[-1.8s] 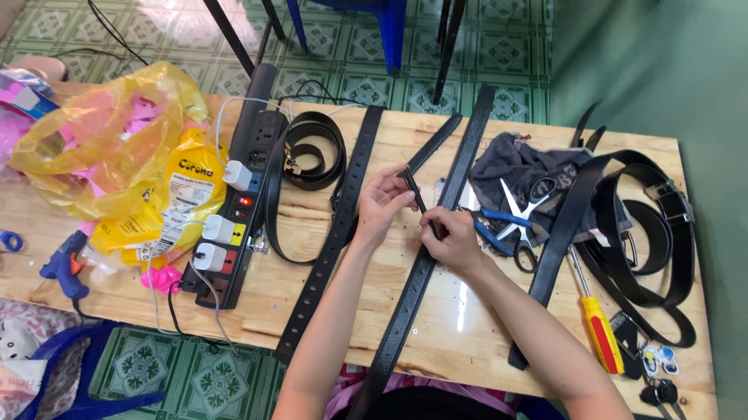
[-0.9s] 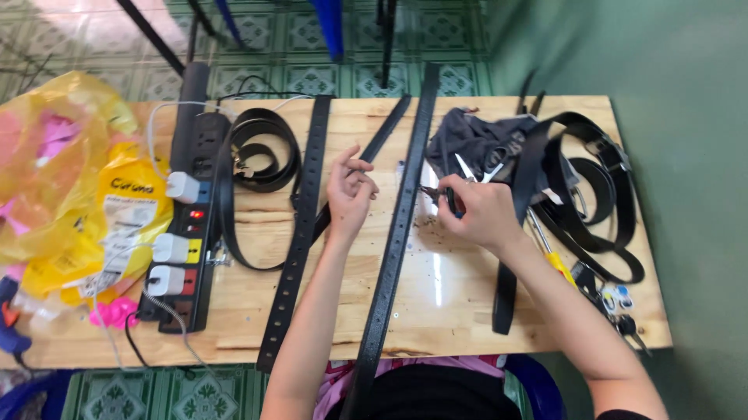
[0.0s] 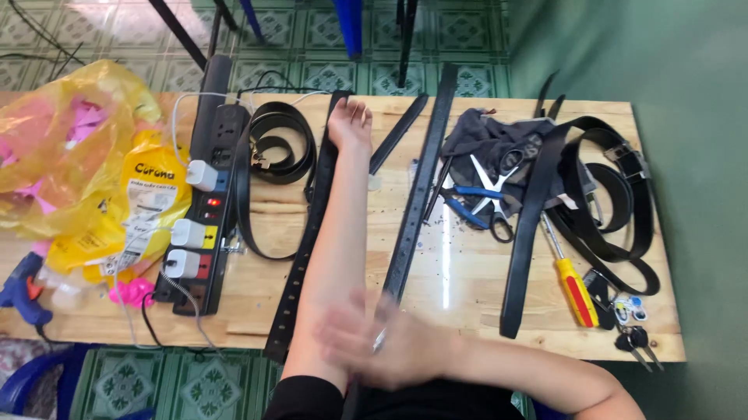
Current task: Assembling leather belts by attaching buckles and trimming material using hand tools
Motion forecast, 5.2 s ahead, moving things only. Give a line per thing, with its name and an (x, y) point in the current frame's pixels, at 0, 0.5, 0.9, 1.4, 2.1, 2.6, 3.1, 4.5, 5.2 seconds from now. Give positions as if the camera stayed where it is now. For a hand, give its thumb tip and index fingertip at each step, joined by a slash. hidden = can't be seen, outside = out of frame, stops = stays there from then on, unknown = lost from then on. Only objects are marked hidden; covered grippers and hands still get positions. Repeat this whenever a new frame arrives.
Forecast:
right hand: (359, 366)/(325, 350) (355, 205)/(325, 196) (346, 230)/(325, 206) (339, 238)/(317, 214) (279, 419)/(257, 403) outside/(274, 416) outside/(269, 418) (383, 285)/(352, 250) (468, 224)/(511, 187)

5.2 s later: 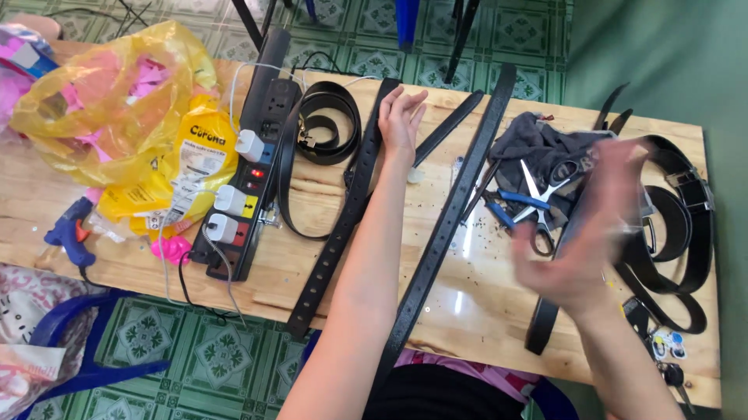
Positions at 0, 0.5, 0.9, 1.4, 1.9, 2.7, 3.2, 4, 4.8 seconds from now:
black pen: (480, 190) (480, 190) (480, 190) (480, 190) (480, 190) (480, 190) (480, 190) (478, 188) (495, 206)
left hand: (407, 96)/(403, 87) (403, 97)/(403, 91) (400, 94)/(402, 88) (385, 95)/(395, 90) (377, 96)/(395, 89) (380, 95)/(400, 88) (446, 127)/(450, 125) (404, 155)/(411, 153) (470, 204)/(472, 195)
right hand: (519, 228)/(582, 195) (441, 354)/(412, 308) (456, 311)/(455, 298) (416, 337)/(403, 288) (389, 286)/(394, 279) (387, 286)/(399, 284) (496, 212)/(484, 198) (485, 183)/(477, 177) (489, 211)/(492, 206)

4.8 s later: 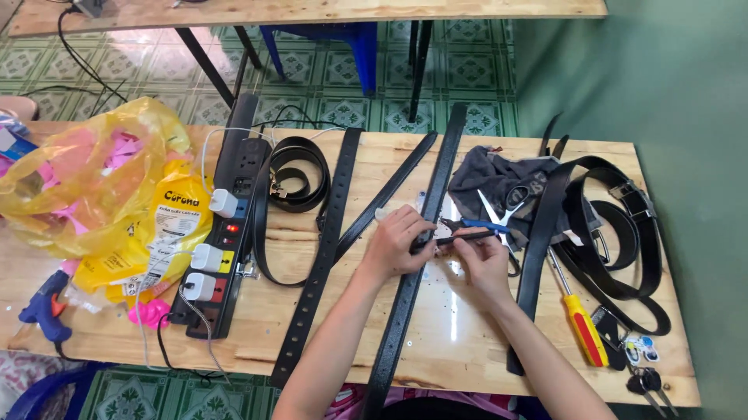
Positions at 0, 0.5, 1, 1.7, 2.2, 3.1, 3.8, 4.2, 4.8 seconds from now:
black pen: (460, 237) (404, 211) (376, 188) (372, 185) (365, 192) stops
long black leather belt strap: (413, 271) (413, 271) (413, 271) (413, 271) (425, 243) (413, 258) stops
left hand: (437, 238)/(437, 229) (418, 213)/(415, 206) (374, 201)/(370, 196) (370, 203)/(366, 191) (440, 236)/(424, 220) (436, 230)/(432, 219) (432, 224)/(433, 216) (437, 226)/(438, 216) (440, 227)/(440, 216)

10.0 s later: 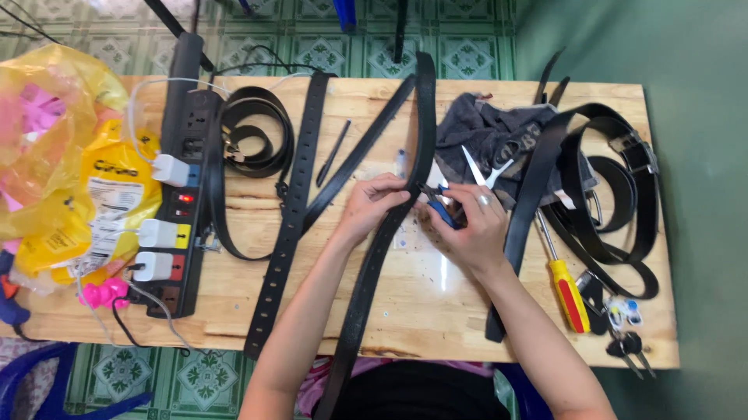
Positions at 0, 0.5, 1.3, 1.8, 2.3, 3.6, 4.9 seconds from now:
long black leather belt strap: (389, 224) (385, 231) (387, 226) (387, 224) (387, 227) (386, 228) (374, 222)
left hand: (411, 196)/(412, 181) (412, 199)/(412, 183) (410, 194)/(409, 182) (415, 200)/(409, 184) (415, 202)/(413, 189) (415, 201)/(414, 190) (391, 176)/(388, 175)
right hand: (430, 203)/(446, 196) (430, 207)/(445, 198) (430, 203)/(448, 196) (429, 205)/(448, 196) (430, 206)/(446, 198) (433, 204)/(446, 200) (422, 218)/(434, 215)

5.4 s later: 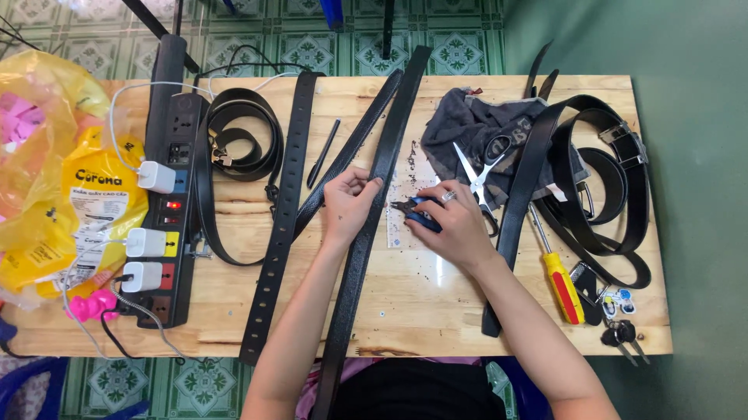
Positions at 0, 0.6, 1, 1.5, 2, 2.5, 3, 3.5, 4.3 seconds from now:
black-handled scissors: (477, 183) (477, 181) (461, 182) (432, 199) (436, 201) (435, 205) (413, 196) (418, 194) (402, 178)
long black leather belt strap: (368, 222) (368, 221) (367, 224) (361, 226) (363, 227) (362, 229) (355, 241) stops
left hand: (379, 180)/(378, 180) (374, 181)/(378, 176) (387, 189)/(388, 172) (375, 183)/(390, 169) (381, 182)/(390, 165) (384, 182)/(391, 163) (377, 181)/(380, 161) (378, 182)/(383, 160) (367, 174)/(374, 155)
right hand: (409, 217)/(418, 212) (469, 189)/(488, 173) (458, 187)/(465, 182) (430, 211)/(437, 199) (432, 211)/(438, 197) (429, 213)/(434, 199) (414, 206)/(416, 196) (418, 207)/(432, 175) (409, 183)/(407, 166)

